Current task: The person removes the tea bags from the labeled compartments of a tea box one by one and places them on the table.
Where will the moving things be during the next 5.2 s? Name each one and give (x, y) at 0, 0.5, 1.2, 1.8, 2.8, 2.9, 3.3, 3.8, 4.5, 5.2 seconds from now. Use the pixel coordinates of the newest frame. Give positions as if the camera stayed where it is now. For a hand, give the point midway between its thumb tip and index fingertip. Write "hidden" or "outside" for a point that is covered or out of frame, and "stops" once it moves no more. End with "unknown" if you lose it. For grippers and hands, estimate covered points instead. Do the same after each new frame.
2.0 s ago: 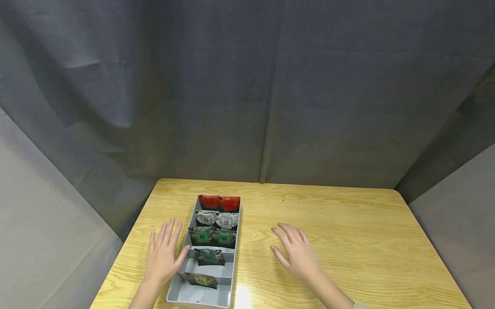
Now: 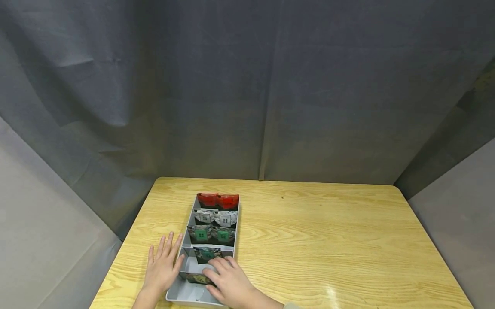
yellow-label tea bag: (198, 278) (198, 278) (197, 280) (201, 279) (215, 269) (218, 265) (235, 244) (257, 227) (262, 225) (259, 233)
right hand: (213, 276) (212, 273) (213, 273) (217, 271) (231, 255) (234, 251) (252, 232) (272, 217) (275, 213) (272, 220)

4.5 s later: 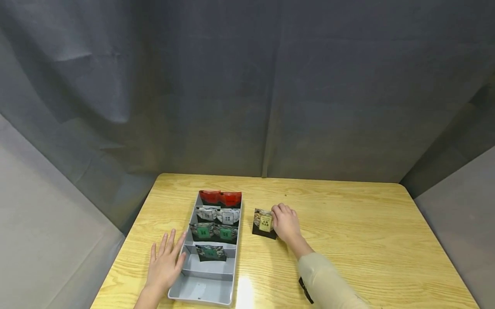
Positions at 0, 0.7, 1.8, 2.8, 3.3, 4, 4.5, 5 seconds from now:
yellow-label tea bag: (265, 223) (262, 231) (261, 235) stops
right hand: (278, 212) (275, 218) (275, 222) (267, 215) (251, 220) (229, 238) (224, 242) (226, 245)

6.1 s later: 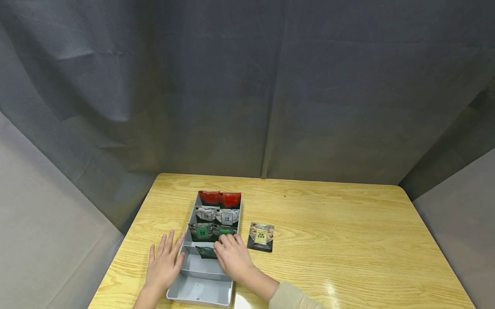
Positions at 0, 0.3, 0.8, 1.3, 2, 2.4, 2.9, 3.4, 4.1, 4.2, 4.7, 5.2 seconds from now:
teal-label tea bag: (208, 252) (207, 252) (211, 247) (227, 239) (268, 228) (285, 232) (290, 238) (288, 239) stops
right hand: (224, 246) (223, 246) (227, 240) (244, 231) (283, 219) (298, 222) (302, 225) (300, 226) (298, 224) (298, 225) (298, 224) (292, 217)

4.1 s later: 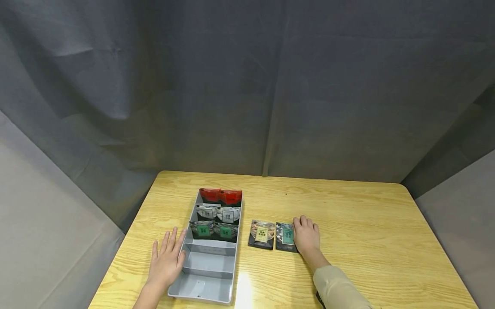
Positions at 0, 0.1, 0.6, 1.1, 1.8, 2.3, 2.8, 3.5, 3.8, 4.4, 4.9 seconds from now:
green-label tea bag: (226, 232) (226, 232) (226, 232) (226, 232) (226, 232) (226, 232) (225, 232) (223, 234) (223, 234) (232, 224) (259, 218)
right hand: (299, 223) (299, 223) (299, 222) (293, 215) (257, 215) (242, 221) (240, 224) (237, 228) (238, 227) (249, 216) (276, 209)

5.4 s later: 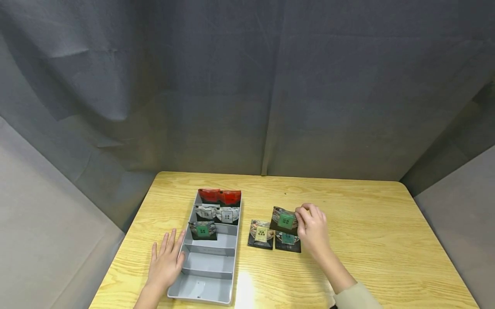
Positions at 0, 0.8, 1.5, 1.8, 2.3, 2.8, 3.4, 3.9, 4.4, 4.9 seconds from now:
green-label tea bag: (285, 221) (317, 236) (316, 240) stops
right hand: (302, 212) (329, 222) (326, 225) (325, 225) (325, 225) (325, 223) (305, 211) (264, 210) (232, 215) (220, 218)

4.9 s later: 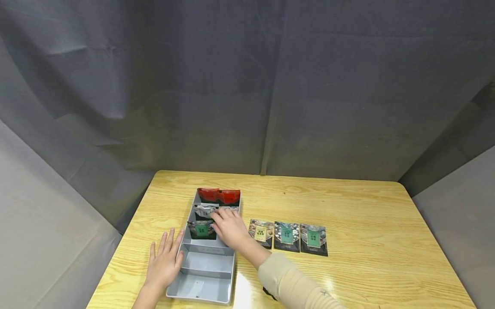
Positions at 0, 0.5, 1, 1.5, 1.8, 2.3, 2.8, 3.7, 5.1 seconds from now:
green-label tea bag: (202, 230) (202, 230) (200, 230) (202, 229) (204, 228) (219, 217) (256, 209) (325, 223) (344, 245)
right hand: (219, 218) (219, 221) (218, 226) (219, 225) (222, 224) (241, 214) (279, 206) (344, 217) (358, 231)

